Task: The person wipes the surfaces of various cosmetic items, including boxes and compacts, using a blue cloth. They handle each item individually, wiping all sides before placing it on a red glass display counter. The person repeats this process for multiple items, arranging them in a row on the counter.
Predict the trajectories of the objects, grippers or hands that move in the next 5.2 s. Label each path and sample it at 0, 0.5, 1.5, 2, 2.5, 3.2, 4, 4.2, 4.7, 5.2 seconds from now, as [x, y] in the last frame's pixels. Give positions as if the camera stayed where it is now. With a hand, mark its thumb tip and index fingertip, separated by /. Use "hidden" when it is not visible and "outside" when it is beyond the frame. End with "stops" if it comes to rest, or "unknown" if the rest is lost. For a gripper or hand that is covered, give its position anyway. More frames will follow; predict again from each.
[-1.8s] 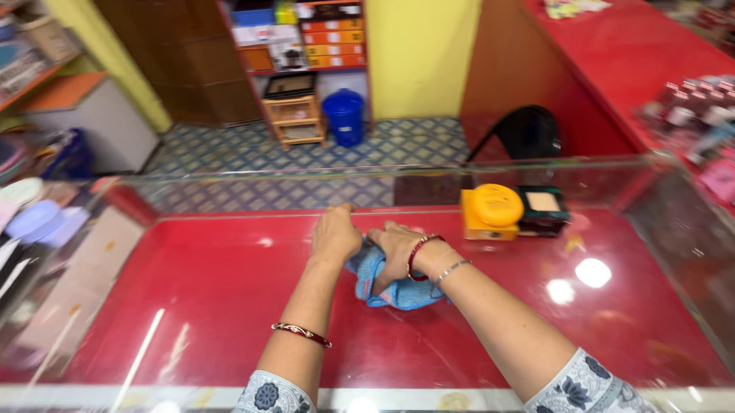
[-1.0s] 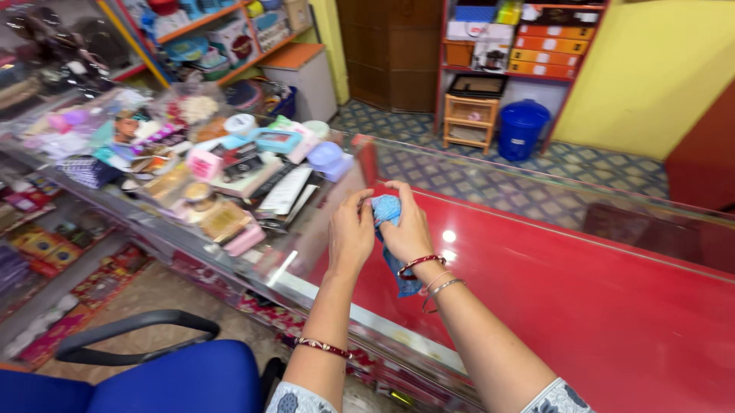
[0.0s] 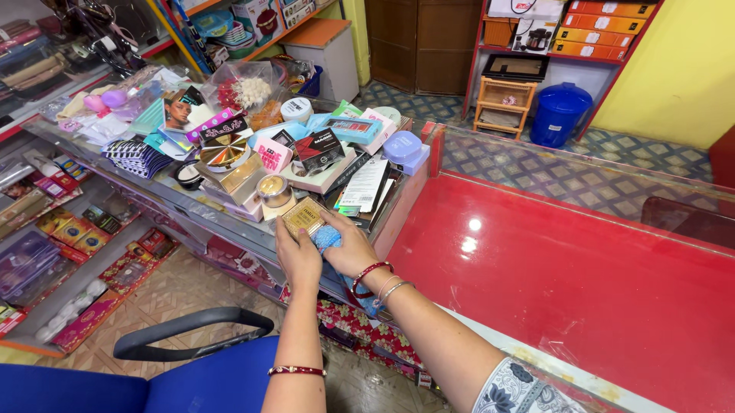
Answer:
blue cloth: [328, 239] [367, 228] [647, 318] [651, 304] [612, 294] [626, 316] [655, 318] [654, 318] [645, 334] [615, 281]
square gold and black compact: [304, 217] [349, 205] [687, 258] [685, 259] [683, 240] [694, 241] [692, 250] [697, 248] [699, 245] [703, 247]
left hand: [302, 231]/[277, 218] [339, 217]/[308, 198] [617, 257]/[589, 238] [623, 281]/[584, 250] [601, 246]/[611, 216] [608, 260]/[614, 220] [630, 280]/[614, 223] [630, 276]/[616, 221] [617, 274]/[619, 219] [615, 259]/[615, 220]
right hand: [329, 250]/[323, 211] [367, 241]/[362, 199] [659, 280]/[654, 246] [660, 273]/[663, 238] [611, 251]/[609, 232] [633, 266]/[636, 249] [643, 264]/[626, 233] [643, 268]/[625, 237] [650, 287]/[623, 257] [632, 241]/[627, 228]

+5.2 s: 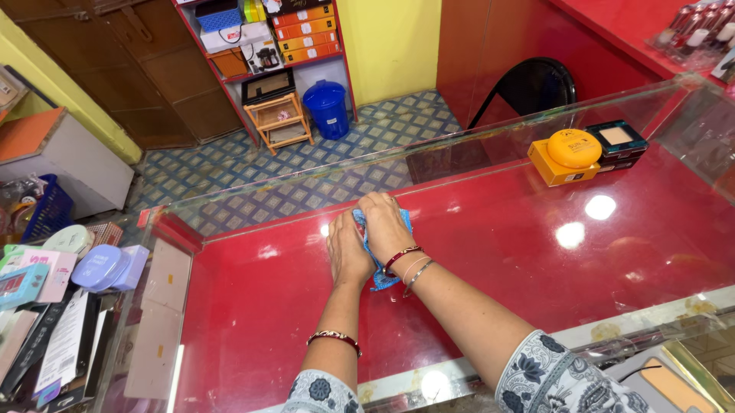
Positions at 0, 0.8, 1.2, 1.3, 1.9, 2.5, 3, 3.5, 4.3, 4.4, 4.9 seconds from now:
blue cloth: [377, 258] [391, 270] [393, 231] [389, 233] [380, 255] [381, 261] [391, 240] [367, 212] [399, 218] [392, 217] [392, 233]
square gold and black compact: [381, 217] [386, 215] [391, 211] [390, 212] [375, 211] [364, 222] [370, 220] [368, 237] [368, 219] stops
right hand: [370, 220]/[362, 211] [371, 237]/[364, 227] [358, 224]/[353, 205] [361, 234]/[355, 211] [378, 243]/[366, 220] [376, 232]/[372, 208] [389, 218]/[391, 189] [378, 233]/[364, 210] [384, 216]/[376, 191] [370, 231]/[360, 203] [398, 214]/[391, 183]

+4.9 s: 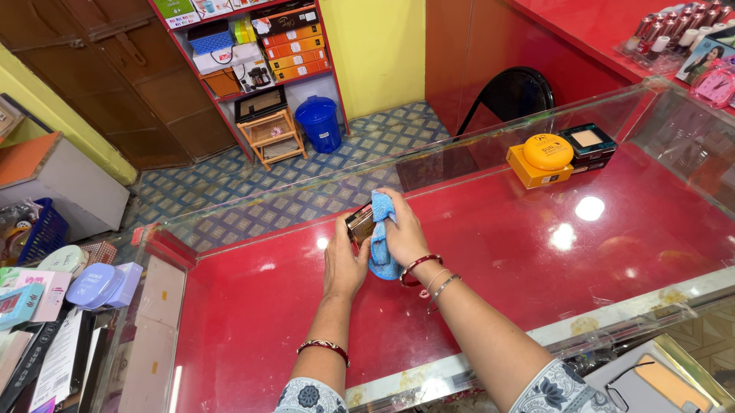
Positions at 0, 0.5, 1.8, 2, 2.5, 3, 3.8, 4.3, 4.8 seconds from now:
blue cloth: [382, 239] [385, 244] [386, 234] [376, 235] [379, 233] [387, 231] [415, 243] [399, 229] [414, 236]
square gold and black compact: [362, 224] [362, 228] [352, 232] [349, 244] [348, 238] stops
left hand: [369, 238]/[353, 214] [368, 242]/[358, 224] [368, 242]/[350, 219] [358, 243]/[338, 213] [361, 244]/[345, 223] stops
right hand: [388, 220]/[380, 190] [387, 235]/[384, 207] [374, 234]/[358, 203] [362, 243]/[345, 214] [363, 239]/[349, 210] [376, 229]/[359, 200] [371, 230]/[358, 213] [360, 242]/[340, 215] [370, 235]/[351, 207]

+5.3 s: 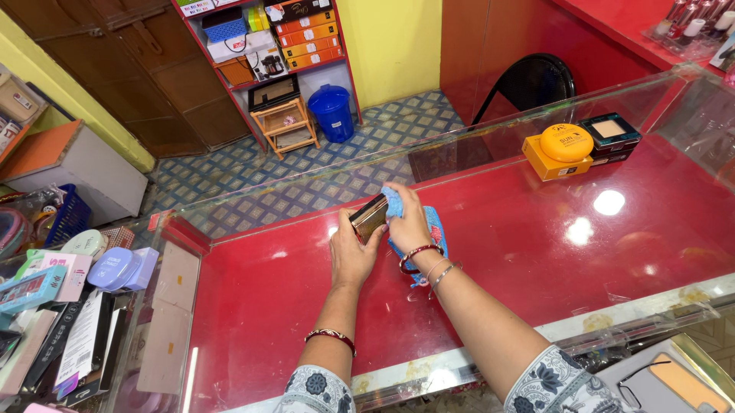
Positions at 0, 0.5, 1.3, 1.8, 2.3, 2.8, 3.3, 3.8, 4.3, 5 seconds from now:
blue cloth: [423, 227] [418, 213] [434, 229] [433, 233] [425, 229] [414, 223] [416, 235] [408, 250] [400, 241] [399, 239]
square gold and black compact: [370, 218] [369, 215] [382, 219] [385, 218] [370, 217] [385, 207] [367, 217] [373, 214] [376, 217] [362, 216]
left hand: [384, 226]/[359, 216] [381, 226]/[356, 216] [393, 236]/[380, 207] [396, 235]/[376, 200] [382, 240]/[345, 194] [369, 226]/[338, 187] [390, 243]/[346, 193] [389, 240]/[346, 194] [374, 230]/[344, 195] [382, 239]/[348, 193]
right hand: [392, 218]/[386, 185] [402, 214]/[399, 175] [403, 231]/[390, 200] [412, 226]/[402, 201] [377, 239]/[367, 214] [360, 230]/[354, 202] [371, 211]/[378, 187] [384, 231]/[389, 197] [362, 226]/[358, 197] [366, 210]/[371, 185]

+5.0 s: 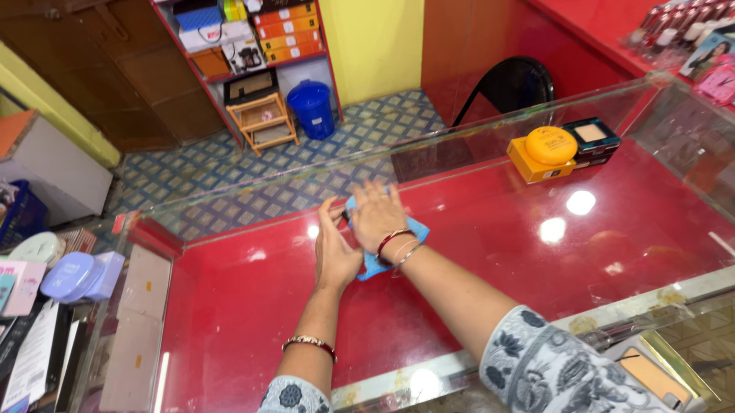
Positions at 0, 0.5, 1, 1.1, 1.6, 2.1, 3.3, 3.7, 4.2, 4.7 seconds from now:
blue cloth: [385, 239] [380, 239] [380, 251] [386, 255] [404, 284] [410, 291] [410, 291] [410, 291] [410, 291] [379, 289]
square gold and black compact: [348, 217] [349, 226] [355, 216] [360, 217] [359, 216] [439, 185] [482, 181] [479, 183] [480, 174] [480, 174]
left hand: [368, 240]/[333, 193] [367, 231]/[328, 197] [370, 238]/[329, 199] [372, 241]/[328, 199] [367, 234]/[311, 199] [448, 199]/[394, 149] [485, 135]/[480, 141] [486, 133]/[478, 145] [479, 132]/[475, 131] [360, 162]/[365, 164]
right hand: [352, 210]/[356, 185] [350, 216]/[363, 191] [367, 228]/[379, 198] [375, 235]/[385, 205] [396, 262]/[406, 213] [457, 208]/[466, 182] [469, 207]/[474, 201] [468, 199]/[465, 197] [462, 214]/[477, 194] [381, 306]/[355, 255]

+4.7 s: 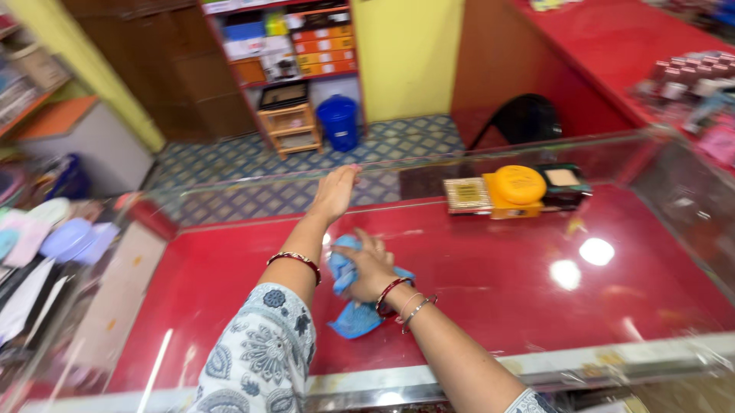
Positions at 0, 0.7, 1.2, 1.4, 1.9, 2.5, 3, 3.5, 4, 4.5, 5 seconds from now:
blue cloth: [356, 287] [188, 266] outside outside outside outside outside [48, 217] [291, 191] [341, 214] [365, 190]
round shiny gold compact: hidden outside outside outside outside outside outside [127, 223] [255, 182] [321, 206] [329, 208]
left hand: [351, 166]/[358, 169] [103, 233]/[100, 222] outside outside outside outside outside [2, 190]/[17, 187] [284, 185]/[270, 163] [343, 217]/[324, 187] [351, 229]/[319, 188]
right hand: [349, 300]/[334, 250] [181, 251]/[159, 231] outside outside outside outside outside [25, 186]/[28, 175] [289, 166]/[291, 156] [344, 193]/[348, 184] [373, 172]/[379, 154]

